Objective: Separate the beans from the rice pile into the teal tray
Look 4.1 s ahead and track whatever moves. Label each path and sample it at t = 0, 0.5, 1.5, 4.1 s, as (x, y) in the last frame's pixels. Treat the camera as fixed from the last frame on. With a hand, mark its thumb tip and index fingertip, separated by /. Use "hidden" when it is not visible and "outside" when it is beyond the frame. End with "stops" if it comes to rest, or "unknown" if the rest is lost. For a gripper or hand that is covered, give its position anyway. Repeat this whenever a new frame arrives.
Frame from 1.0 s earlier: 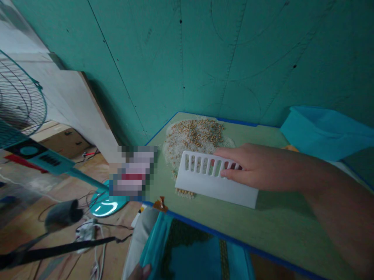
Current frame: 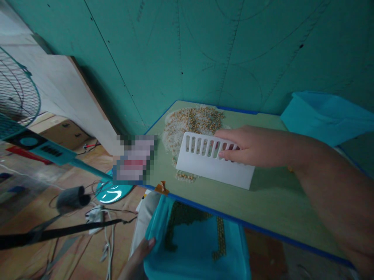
white slotted plastic scraper: (216, 161) (214, 164) (211, 169) (232, 167)
right hand: (221, 154)/(214, 153) (221, 159)/(210, 154) (218, 162)/(208, 159) (233, 158)/(220, 154)

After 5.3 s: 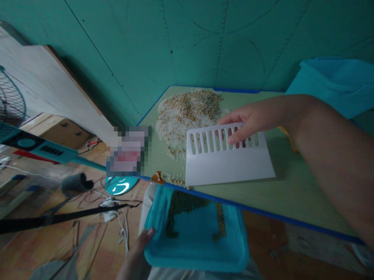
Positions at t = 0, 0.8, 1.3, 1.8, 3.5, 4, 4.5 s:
white slotted plastic scraper: (228, 156) (251, 147) (257, 195) (209, 220) (195, 181) (187, 155) (191, 167)
teal plastic tray with beans: (197, 229) (207, 230) (216, 238) (199, 235) (192, 227) (192, 229) (197, 228)
left hand: (156, 225)/(164, 215) (165, 222)/(174, 215) (173, 224)/(185, 214) (162, 228)/(174, 221) (158, 224)/(170, 223) (155, 230)/(169, 220) (160, 228)/(175, 223)
right hand: (226, 146)/(212, 139) (259, 136)/(241, 132) (269, 183)/(260, 181) (270, 259)/(232, 243) (222, 198)/(206, 192) (215, 158)/(204, 156) (226, 171)/(211, 171)

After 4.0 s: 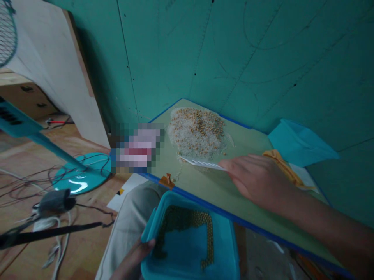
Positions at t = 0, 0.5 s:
white slotted plastic scraper: (205, 163) (212, 174)
right hand: (232, 171)/(222, 167) (245, 182)/(232, 180)

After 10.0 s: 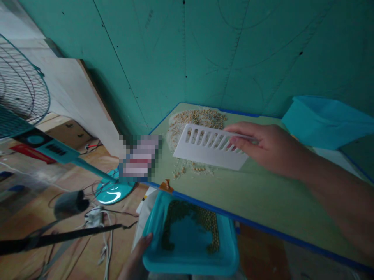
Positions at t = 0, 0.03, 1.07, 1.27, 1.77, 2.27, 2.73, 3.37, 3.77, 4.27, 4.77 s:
white slotted plastic scraper: (213, 147) (212, 147) (202, 161) (202, 161) (203, 161) (203, 165) (201, 170) (197, 179) (194, 181) (188, 185) (193, 183)
teal plastic tray with beans: (192, 233) (192, 233) (192, 233) (192, 232) (193, 233) (195, 234) (197, 235) (199, 236) (200, 236) (204, 238) (203, 238)
left hand: (151, 232)/(160, 223) (152, 232)/(160, 223) (153, 232)/(159, 224) (153, 232)/(160, 222) (154, 233)/(159, 221) (156, 232)/(164, 223) (159, 231)/(167, 222) (160, 232)/(168, 224) (160, 231)/(169, 224) (165, 231)/(173, 225) (165, 232)/(172, 225)
right hand: (231, 142)/(219, 135) (231, 143)/(218, 136) (225, 152)/(213, 151) (226, 150)/(214, 150) (226, 151)/(214, 150) (226, 154)/(213, 153) (226, 160)/(213, 158) (229, 171)/(213, 170) (225, 175)/(210, 172) (224, 179)/(208, 176) (227, 179)/(211, 176)

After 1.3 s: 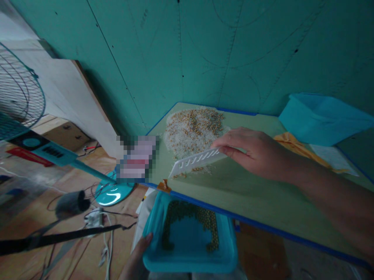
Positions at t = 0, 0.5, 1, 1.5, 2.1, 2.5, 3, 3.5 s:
white slotted plastic scraper: (199, 160) (199, 161) (199, 164) (197, 169) (194, 179) (191, 180) (184, 185) (189, 183)
teal plastic tray with beans: (191, 232) (192, 232) (194, 233) (196, 234) (198, 235) (199, 235) (202, 237) (202, 237)
left hand: (152, 233)/(158, 222) (152, 234)/(158, 221) (154, 232)/(163, 223) (158, 232)/(165, 222) (159, 232)/(166, 224) (159, 231)/(168, 224) (164, 231)/(171, 224) (164, 232)/(171, 225)
right hand: (222, 149)/(210, 150) (222, 150)/(210, 149) (222, 153)/(209, 152) (221, 159)/(209, 158) (225, 170)/(209, 169) (221, 174)/(206, 171) (220, 178)/(204, 175) (223, 178)/(206, 176)

